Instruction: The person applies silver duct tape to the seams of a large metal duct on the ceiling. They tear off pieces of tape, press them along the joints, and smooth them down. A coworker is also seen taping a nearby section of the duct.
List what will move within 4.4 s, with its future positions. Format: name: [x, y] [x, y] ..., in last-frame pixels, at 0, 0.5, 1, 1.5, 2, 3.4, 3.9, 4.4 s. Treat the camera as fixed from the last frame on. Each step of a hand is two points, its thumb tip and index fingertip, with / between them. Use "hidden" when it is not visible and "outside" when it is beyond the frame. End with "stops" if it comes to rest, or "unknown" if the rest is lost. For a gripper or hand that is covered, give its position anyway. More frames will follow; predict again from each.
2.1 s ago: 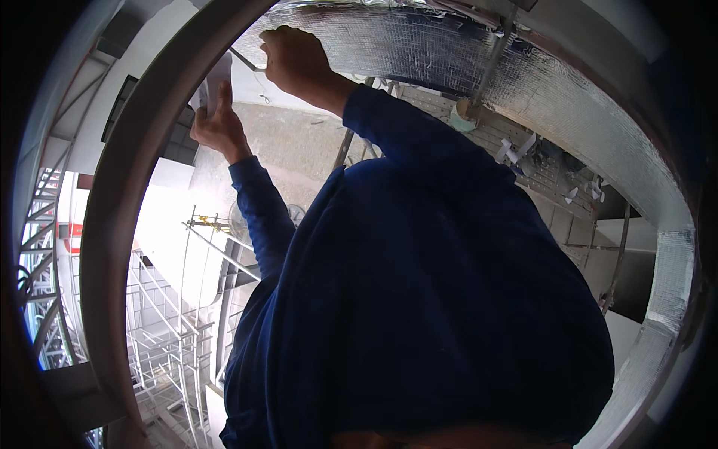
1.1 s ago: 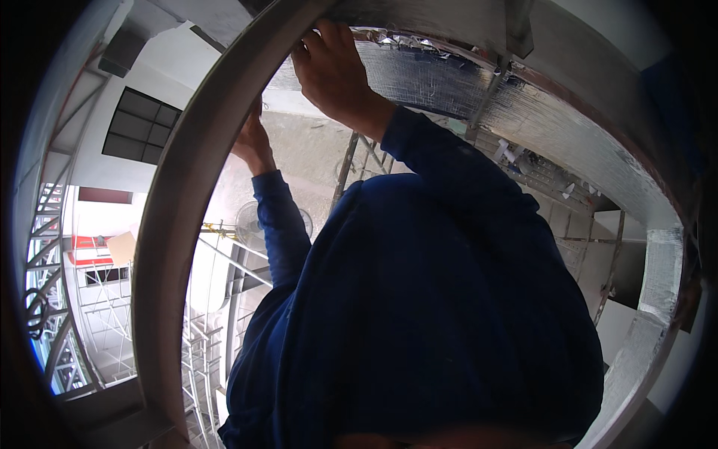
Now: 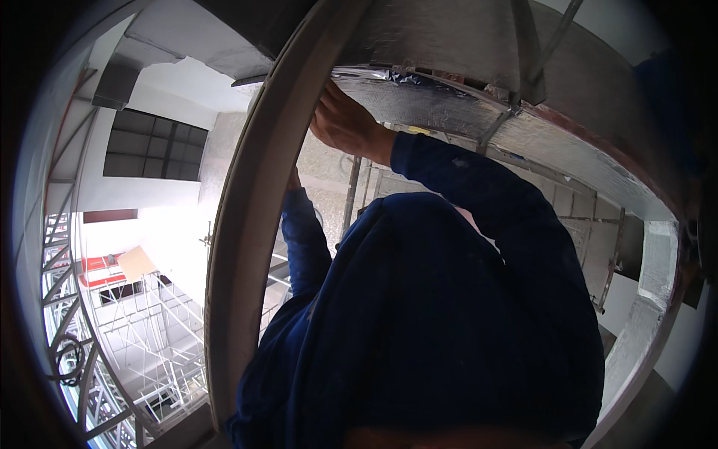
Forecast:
long crinkled silver tape strip: [398, 76] [407, 79] [406, 80] [414, 84] [418, 83] [430, 78] [418, 80] [419, 79]
right hand: [310, 118]/[303, 94] [294, 98]/[291, 83] [397, 146]/[391, 124] [486, 123]/[500, 113] [495, 107]/[506, 99] [486, 117]/[492, 101] [444, 105]/[457, 77] [444, 118]/[468, 80]

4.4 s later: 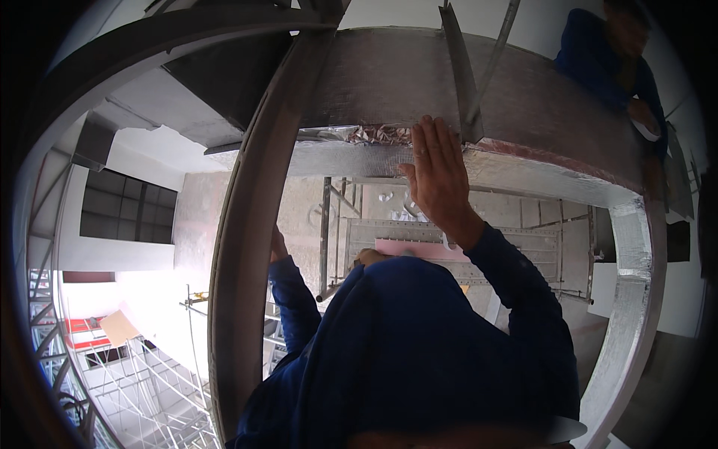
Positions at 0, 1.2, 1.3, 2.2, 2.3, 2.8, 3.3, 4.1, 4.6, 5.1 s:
long crinkled silver tape strip: [374, 135] [385, 131] [387, 130] [393, 131] [390, 131] [397, 136] [365, 135] [377, 137] stops
right hand: [400, 166]/[416, 129] [311, 173]/[307, 137] [307, 161]/[304, 127] [271, 161]/[265, 150] [274, 164]/[267, 152] [340, 153]/[327, 126] [411, 153]/[412, 120] [430, 186]/[437, 168] [448, 148]/[438, 163] [446, 148]/[437, 164]

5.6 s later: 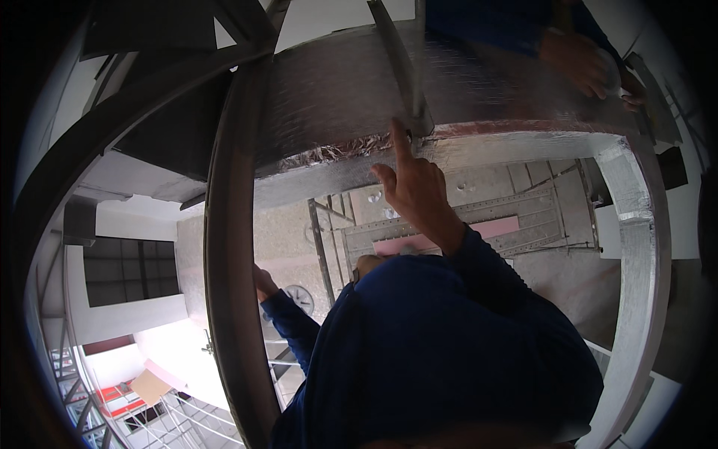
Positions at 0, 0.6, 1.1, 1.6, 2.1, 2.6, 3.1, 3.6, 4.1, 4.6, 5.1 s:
left hand: [241, 255]/[233, 249] [243, 255]/[233, 249] [249, 255]/[238, 249] [254, 256]/[244, 249] [247, 247]/[238, 245] [248, 248]/[240, 246] [245, 240]/[236, 236] [241, 244]/[229, 240] [242, 247]/[233, 242] [242, 239]/[232, 234] [235, 241]/[227, 234]
right hand: [375, 170]/[400, 120] [378, 172]/[400, 119] [303, 202]/[300, 148] [257, 212]/[251, 200] [271, 214]/[254, 192] [292, 208]/[267, 170] [254, 220]/[250, 211] [288, 186]/[289, 183] [286, 185]/[285, 181] [231, 214]/[232, 204] [373, 158]/[369, 157]

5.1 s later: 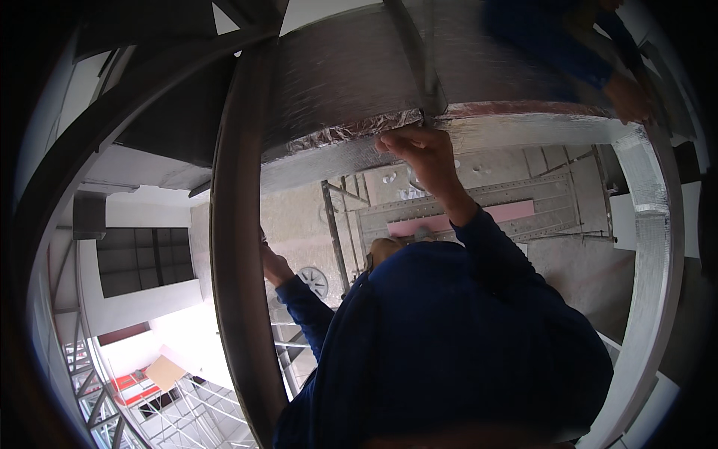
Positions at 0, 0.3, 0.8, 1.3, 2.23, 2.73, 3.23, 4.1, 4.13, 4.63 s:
silver tape piece with white backing: hidden hidden hidden [312, 210] [374, 196] [370, 197] [385, 202] [405, 219] stops
left hand: [246, 226]/[238, 220] [248, 222]/[234, 217] [248, 220]/[235, 217] [308, 232]/[310, 220] [358, 226]/[356, 207] [340, 224]/[338, 203] [307, 210]/[313, 198] [392, 222]/[391, 217] stops
right hand: [385, 139]/[381, 137] [412, 132]/[415, 145] [418, 124]/[424, 145] [390, 195]/[398, 197] [402, 185]/[378, 188] [385, 212]/[377, 195] [396, 218]/[389, 208] [420, 222]/[408, 210] stops

